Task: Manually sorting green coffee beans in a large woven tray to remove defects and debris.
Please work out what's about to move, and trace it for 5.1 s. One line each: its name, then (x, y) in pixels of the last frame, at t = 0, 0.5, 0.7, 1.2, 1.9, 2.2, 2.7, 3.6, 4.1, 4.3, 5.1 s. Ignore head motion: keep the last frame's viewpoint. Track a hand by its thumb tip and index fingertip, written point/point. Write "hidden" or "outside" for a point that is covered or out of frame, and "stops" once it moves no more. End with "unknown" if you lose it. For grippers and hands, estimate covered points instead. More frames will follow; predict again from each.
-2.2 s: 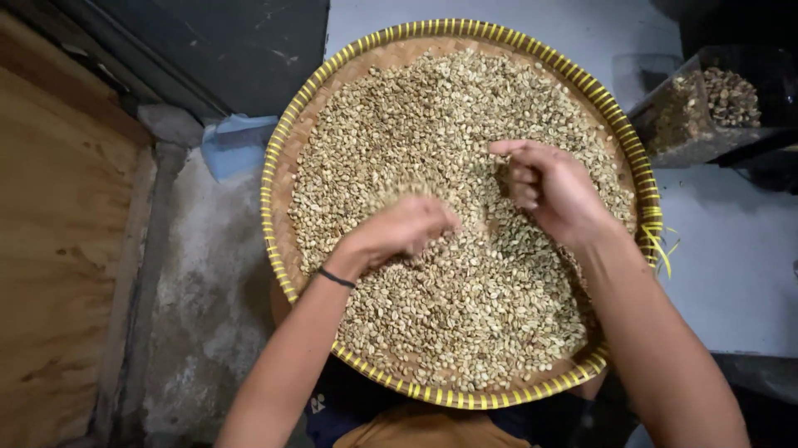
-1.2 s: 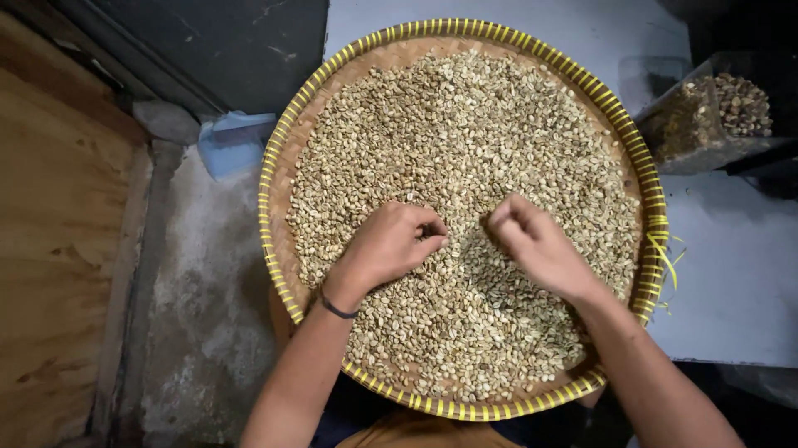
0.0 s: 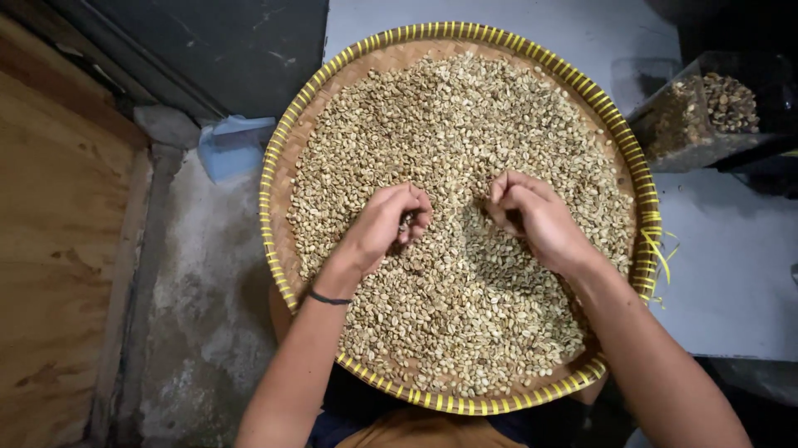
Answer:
left hand: (420, 200)/(431, 210) (425, 231)/(437, 228) (429, 231)/(434, 234) (407, 186)/(414, 196) (411, 267)/(417, 267) (391, 234)/(397, 242) (383, 217)/(392, 232) (400, 203)/(405, 200) (398, 253)/(411, 250) (399, 251)/(408, 251) (390, 216)/(402, 213)
right hand: (502, 203)/(493, 200) (476, 232)/(466, 232) (485, 233)/(473, 231) (444, 248)/(435, 249) (436, 269)/(432, 264) (439, 268)/(434, 265) (414, 295)/(406, 309) (433, 257)/(418, 249) (446, 233)/(443, 235) (455, 223)/(441, 221) (429, 261)/(431, 246)

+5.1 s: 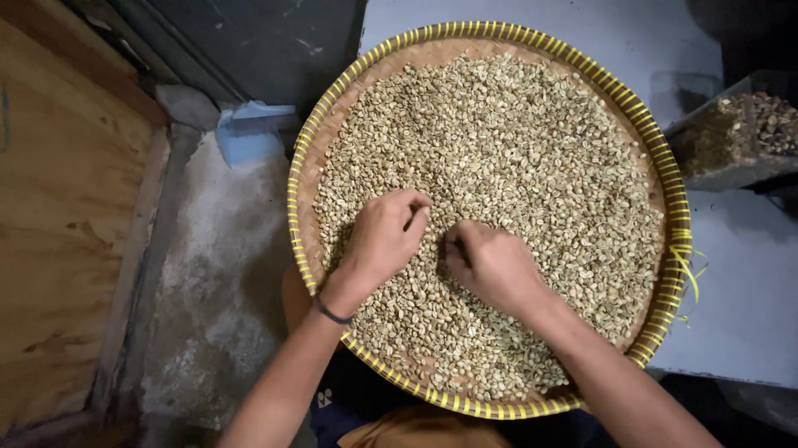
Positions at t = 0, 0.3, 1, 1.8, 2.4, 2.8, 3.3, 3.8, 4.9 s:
left hand: (421, 212)/(432, 210) (426, 215)/(429, 212) (390, 177)/(398, 192) (404, 206)/(401, 210) (401, 204)/(411, 214) (426, 230)/(430, 228) (428, 225)/(429, 227) (423, 199)/(423, 210) (484, 190)/(487, 203)
right hand: (454, 261)/(456, 246) (493, 215)/(491, 216) (436, 201)/(434, 193) (444, 211)/(432, 201) (472, 204)/(464, 208) (495, 195)/(511, 193) (458, 217)/(449, 212) (507, 188)/(495, 193) (514, 193)/(492, 194)

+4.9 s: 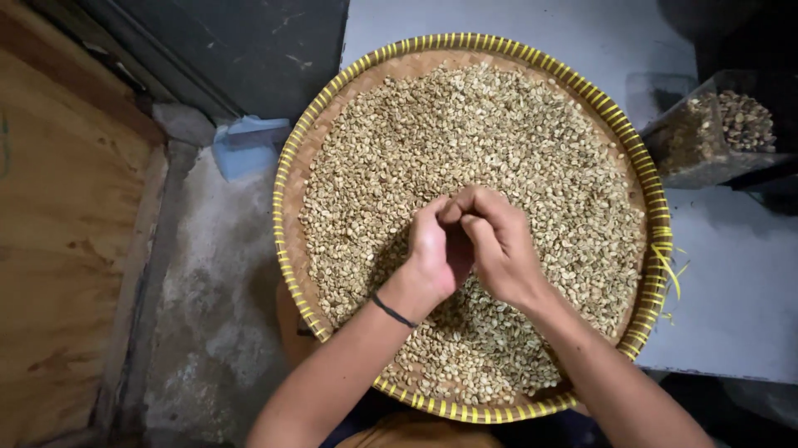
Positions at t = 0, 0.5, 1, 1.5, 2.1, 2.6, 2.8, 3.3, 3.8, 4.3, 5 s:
green coffee beans: (471, 231) (471, 231) (471, 231) (471, 231) (462, 268) (519, 252) (521, 245) (512, 230) (488, 228) stops
left hand: (455, 198)/(457, 211) (498, 200)/(502, 185) (550, 238)/(525, 182) (442, 307)/(423, 270) (446, 266)/(418, 220) (456, 205)/(427, 171) (444, 181)/(430, 153) (472, 192)/(467, 156) (487, 192)/(509, 190) (510, 203)/(508, 203) (493, 172)/(495, 180)
right hand: (479, 200)/(459, 203) (498, 188)/(478, 193) (463, 216)/(446, 217) (595, 110)/(580, 140) (656, 145)/(653, 88) (493, 221)/(537, 168) (424, 262)/(451, 199) (479, 303)/(451, 268) (530, 219)/(527, 210) (537, 206)/(535, 207) (523, 226)/(518, 218)

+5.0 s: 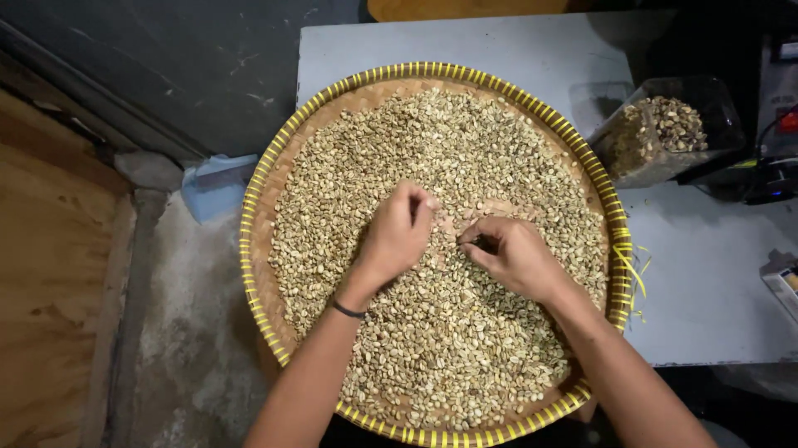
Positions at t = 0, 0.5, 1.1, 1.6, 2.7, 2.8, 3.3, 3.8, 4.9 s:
left hand: (428, 207)/(433, 213) (418, 209)/(427, 211) (429, 251)/(432, 248) (440, 276)/(445, 279) (432, 260)/(443, 255) (433, 253)/(440, 251) (422, 205)/(428, 228) (420, 207)/(418, 211) (386, 191)/(394, 196)
right hand: (465, 253)/(461, 245) (479, 236)/(467, 234) (457, 266)/(459, 266) (498, 228)/(507, 229) (469, 255)/(473, 251) (464, 256)/(471, 253) (493, 207)/(483, 208) (473, 209)/(473, 207) (444, 226)/(448, 220)

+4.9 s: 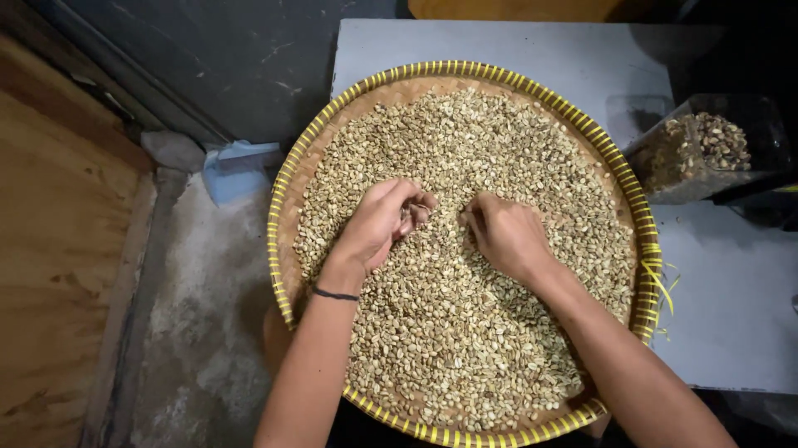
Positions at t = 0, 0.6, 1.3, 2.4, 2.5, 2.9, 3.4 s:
left hand: (418, 187)/(425, 193) (427, 247)/(433, 245) (416, 189)/(419, 201) (419, 201)/(419, 215) (410, 194)/(418, 211) (421, 201)/(423, 210) (453, 236)/(449, 228)
right hand: (469, 227)/(473, 221) (499, 214)/(483, 210) (439, 230)/(436, 224) (456, 231)/(457, 233) (465, 215)/(465, 218) (455, 218)/(446, 219) (481, 194)/(471, 207)

